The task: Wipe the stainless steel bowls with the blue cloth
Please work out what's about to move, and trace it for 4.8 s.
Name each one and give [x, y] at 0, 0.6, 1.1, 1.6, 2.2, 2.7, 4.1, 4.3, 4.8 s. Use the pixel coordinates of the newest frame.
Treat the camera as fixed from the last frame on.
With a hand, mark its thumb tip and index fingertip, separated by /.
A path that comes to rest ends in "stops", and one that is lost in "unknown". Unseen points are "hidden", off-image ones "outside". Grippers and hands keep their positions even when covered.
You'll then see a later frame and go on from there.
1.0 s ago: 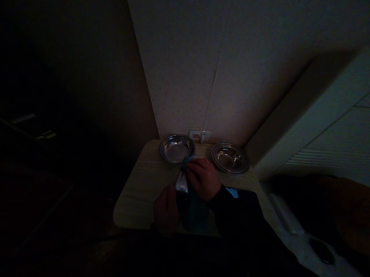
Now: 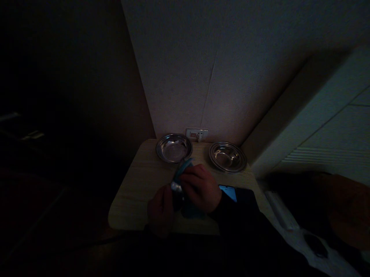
stainless steel bowl: [177, 192] [179, 188] [171, 195] [177, 192] [173, 186] [171, 177] [164, 179] [167, 177] [179, 184]
blue cloth: [187, 196] [190, 197] [177, 176] [192, 208] [190, 197] [176, 184] [174, 181] [174, 180] [185, 203]
left hand: [168, 188]/[174, 191] [169, 189]/[174, 194] [165, 185]/[175, 193] [173, 192]/[176, 202] [164, 187]/[168, 186] [162, 182]/[167, 186] [155, 180]/[162, 184] [157, 180]/[163, 182] [174, 190]/[179, 191]
right hand: [183, 179]/[177, 174] [183, 174]/[177, 170] [177, 189]/[171, 183] [183, 172]/[177, 170] [196, 180]/[192, 176] [175, 189]/[168, 184] [175, 188]/[169, 183] [175, 187]/[170, 182] [186, 190]/[181, 183]

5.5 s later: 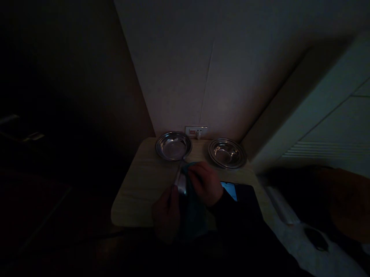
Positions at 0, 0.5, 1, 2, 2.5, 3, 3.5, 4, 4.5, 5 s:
stainless steel bowl: [181, 186] [181, 186] [184, 188] [181, 188] [180, 190] [177, 196] [174, 189] [171, 190] [175, 190] [172, 194]
blue cloth: [193, 202] [194, 199] [197, 201] [195, 199] [190, 196] [180, 174] [191, 197] [188, 194] [182, 199] [183, 207]
left hand: [174, 190]/[179, 192] [174, 191]/[179, 195] [178, 194]/[183, 197] [173, 194]/[178, 198] [173, 193]/[178, 197] [172, 193]/[177, 196] [165, 194]/[169, 196] [162, 196]/[165, 193] [169, 193]/[173, 203] [166, 196]/[170, 204]
right hand: [189, 180]/[184, 178] [194, 179]/[188, 175] [192, 177]/[184, 174] [185, 178]/[178, 176] [183, 179]/[175, 177] [180, 184]/[173, 180] [185, 163]/[181, 163] [192, 174]/[189, 172] [181, 184]/[176, 179] [178, 183]/[172, 181]

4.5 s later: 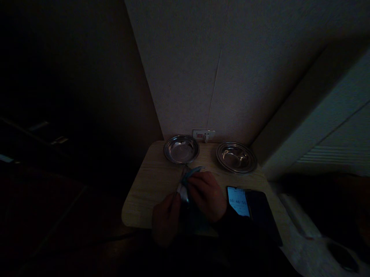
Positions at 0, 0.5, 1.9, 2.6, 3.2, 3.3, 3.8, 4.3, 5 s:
stainless steel bowl: [183, 192] [180, 196] [180, 198] [181, 200] [181, 197] [182, 196] [180, 199] [182, 192] [176, 192]
blue cloth: [190, 202] [192, 209] [195, 214] [194, 213] [203, 214] [204, 213] [193, 201] [195, 205] [183, 209]
left hand: [177, 195]/[181, 205] [174, 197]/[179, 206] [179, 201]/[184, 212] [177, 205]/[182, 215] [172, 204]/[176, 213] [170, 206]/[174, 209] [174, 201]/[175, 199] [176, 195]/[180, 205] [170, 199]/[176, 207]
right hand: [189, 186]/[184, 181] [186, 185]/[181, 183] [187, 179]/[187, 180] [185, 178]/[185, 178] [188, 168]/[188, 170] [193, 167]/[192, 169] [193, 182]/[189, 178] [188, 184]/[184, 182] [183, 186]/[179, 185]

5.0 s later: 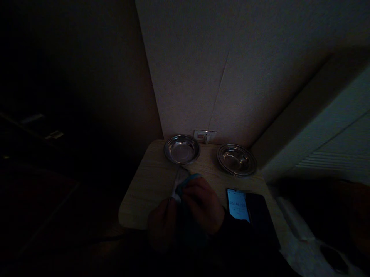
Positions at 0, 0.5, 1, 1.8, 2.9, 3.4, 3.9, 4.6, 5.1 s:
stainless steel bowl: [178, 192] [185, 194] [184, 198] [177, 200] [175, 196] [177, 188] [178, 187] [175, 195] [181, 190]
blue cloth: [187, 209] [194, 207] [195, 206] [183, 181] [189, 203] [189, 203] [188, 204] [193, 204] [189, 183]
left hand: [173, 198]/[178, 207] [179, 204]/[183, 213] [176, 205]/[182, 211] [173, 202]/[179, 208] [167, 200]/[170, 203] [170, 192]/[174, 200] [171, 191]/[175, 199] [168, 196]/[172, 207] [176, 201]/[181, 209]
right hand: [186, 186]/[182, 185] [192, 179]/[189, 181] [188, 182]/[182, 180] [183, 195]/[173, 191] [191, 190]/[185, 186] [187, 197]/[183, 191] [184, 192]/[178, 189] [193, 174]/[190, 173] [188, 196]/[182, 192]

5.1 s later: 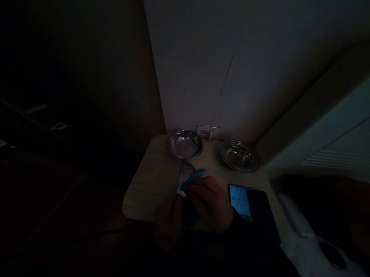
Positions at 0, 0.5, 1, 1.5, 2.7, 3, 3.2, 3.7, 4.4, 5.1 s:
stainless steel bowl: [184, 186] [185, 187] [184, 183] [182, 186] [184, 189] [184, 190] [183, 191] [181, 194] [184, 189] [181, 187]
blue cloth: [193, 178] [192, 181] [192, 180] [191, 178] [193, 176] [195, 172] [189, 180] [189, 170] [198, 198] [191, 176]
right hand: [192, 192]/[186, 187] [191, 188]/[185, 190] [190, 189]/[184, 190] [188, 184]/[184, 184] [191, 190]/[185, 184] [192, 185]/[185, 182] [185, 191]/[179, 188] [190, 181]/[182, 179] [189, 180]/[183, 178] [185, 186]/[180, 185]

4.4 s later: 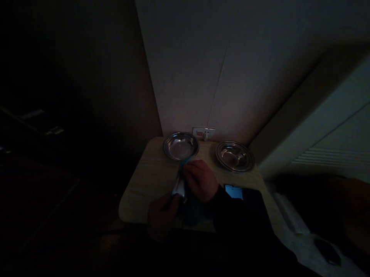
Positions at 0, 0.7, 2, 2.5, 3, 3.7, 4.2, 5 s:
stainless steel bowl: [179, 192] [176, 190] [174, 188] [167, 188] [172, 191] [170, 195] [172, 198] [172, 194]
blue cloth: [192, 200] [185, 178] [191, 192] [179, 184] [181, 181] [177, 181] [175, 172] [175, 165]
left hand: [176, 198]/[178, 207] [175, 198]/[178, 204] [168, 202]/[171, 203] [171, 199]/[172, 199] [168, 200]/[173, 208] [169, 199]/[173, 208] [170, 199]/[174, 211] [169, 195]/[172, 204]
right hand: [183, 183]/[177, 180] [179, 189]/[174, 188] [202, 174]/[200, 173] [182, 204]/[175, 198] [180, 190]/[173, 184] [177, 188]/[171, 187] [177, 184]/[169, 184] [175, 187]/[168, 184]

